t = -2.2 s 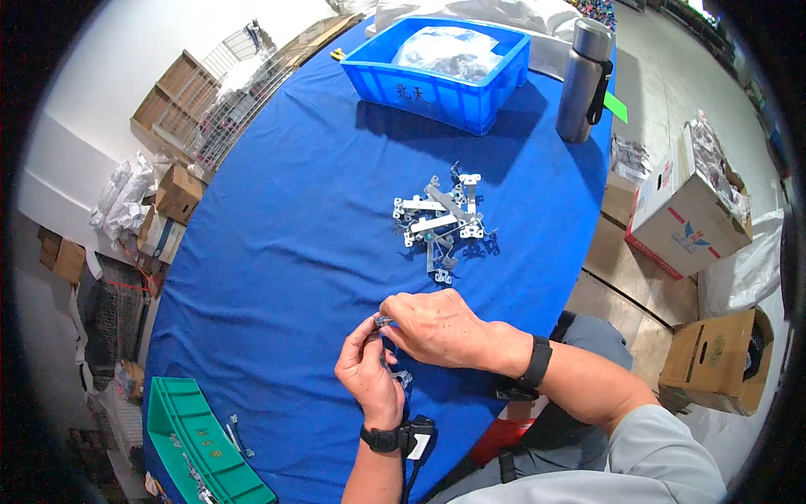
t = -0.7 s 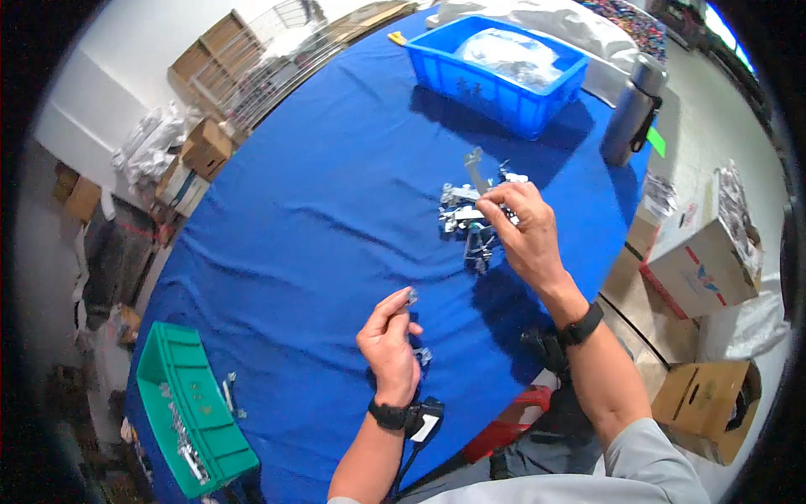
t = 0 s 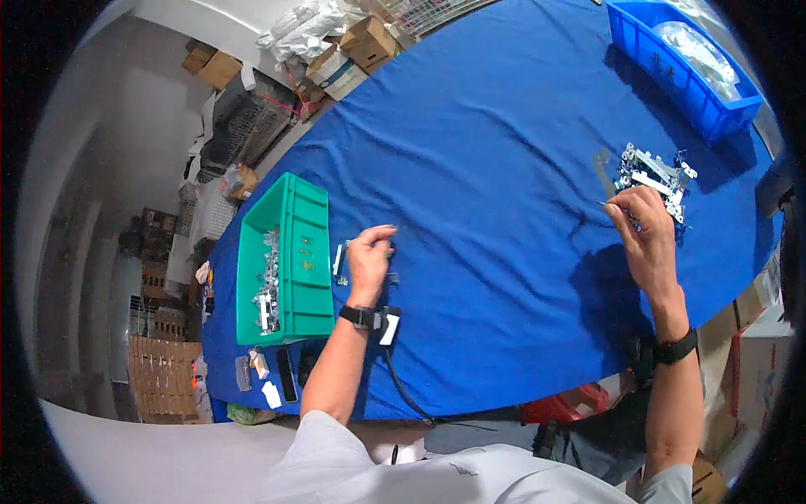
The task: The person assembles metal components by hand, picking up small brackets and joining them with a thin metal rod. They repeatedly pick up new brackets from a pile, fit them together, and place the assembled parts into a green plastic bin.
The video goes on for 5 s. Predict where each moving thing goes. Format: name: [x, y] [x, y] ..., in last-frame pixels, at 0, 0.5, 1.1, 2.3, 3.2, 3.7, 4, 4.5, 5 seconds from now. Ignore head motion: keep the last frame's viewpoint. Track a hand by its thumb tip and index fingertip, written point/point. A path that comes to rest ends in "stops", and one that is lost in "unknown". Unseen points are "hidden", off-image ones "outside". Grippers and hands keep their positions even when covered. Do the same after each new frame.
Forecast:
silver metal bracket: [387, 263] [368, 263] [349, 262] stops
silver metal bracket: [608, 183] [597, 193] [565, 218] [565, 256] stops
thin metal rod: [606, 204] [596, 216] [573, 238] [604, 220] [599, 226] stops
left hand: [387, 238]/[393, 228] [388, 228]/[388, 216] [567, 214]/[560, 191] [570, 227]/[577, 217] stops
right hand: [611, 208]/[617, 206] [602, 221]/[606, 217] [571, 261]/[577, 257] [607, 227]/[615, 224] [605, 235]/[614, 235] stops

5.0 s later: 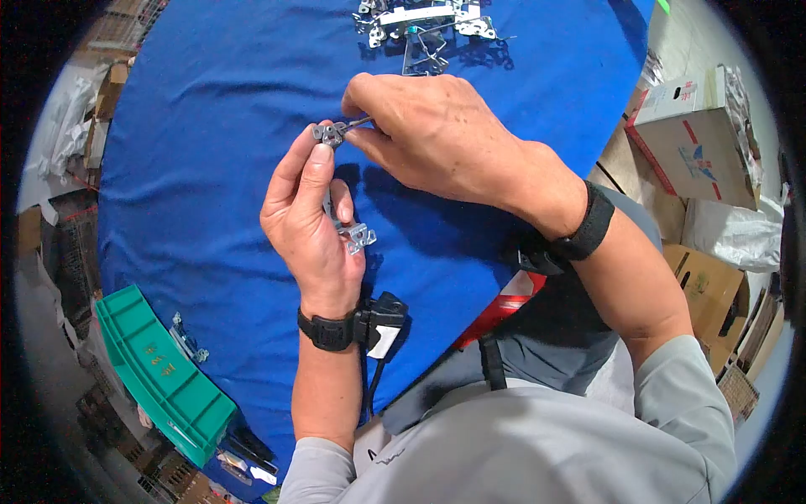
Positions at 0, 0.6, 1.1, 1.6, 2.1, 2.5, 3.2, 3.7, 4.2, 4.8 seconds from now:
right hand: [366, 125]/[378, 117] [359, 129]/[384, 121] [358, 128]/[381, 119] [355, 127]/[381, 119] [354, 127]/[379, 116] [354, 130]/[378, 117] [360, 127]/[384, 117] [357, 123]/[369, 110] [358, 127]/[375, 115] [346, 129]/[376, 118]

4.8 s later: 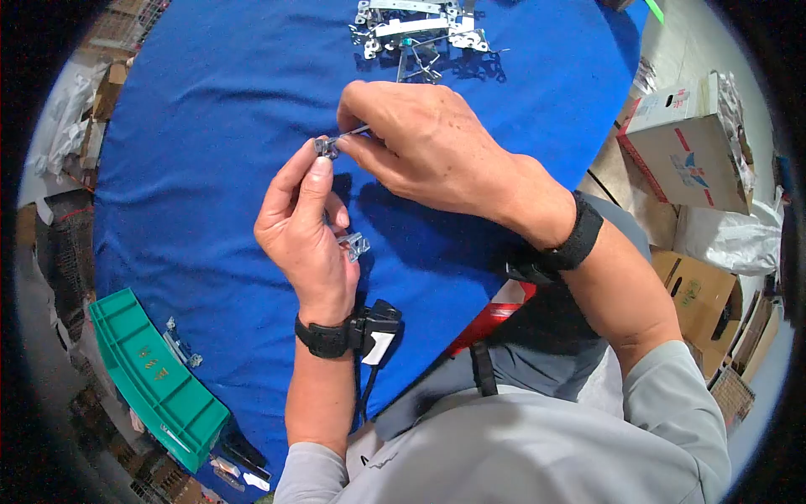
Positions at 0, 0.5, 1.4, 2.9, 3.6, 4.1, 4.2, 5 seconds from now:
thin metal rod: [355, 131] [338, 133] [340, 134] [346, 131] [357, 131] stops

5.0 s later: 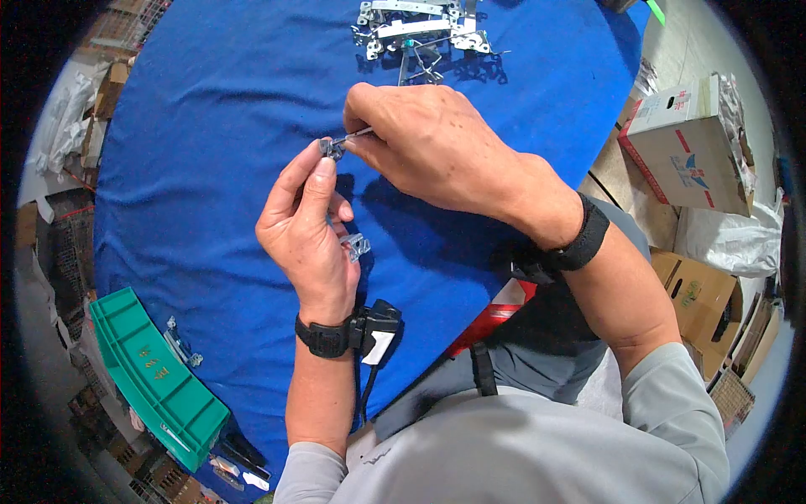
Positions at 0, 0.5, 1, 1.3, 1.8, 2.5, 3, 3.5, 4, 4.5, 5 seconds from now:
thin metal rod: [358, 134] [357, 129] [355, 126] [352, 134] [340, 135] [347, 135] stops
right hand: [353, 141]/[373, 127] [352, 137]/[367, 120] [353, 136]/[367, 122] [351, 140]/[368, 126] [349, 141]/[364, 127] [343, 145]/[365, 130] [340, 143]/[363, 130] [340, 140]/[365, 130] [341, 145]/[363, 133] [339, 147]/[366, 133] [333, 144]/[363, 133]

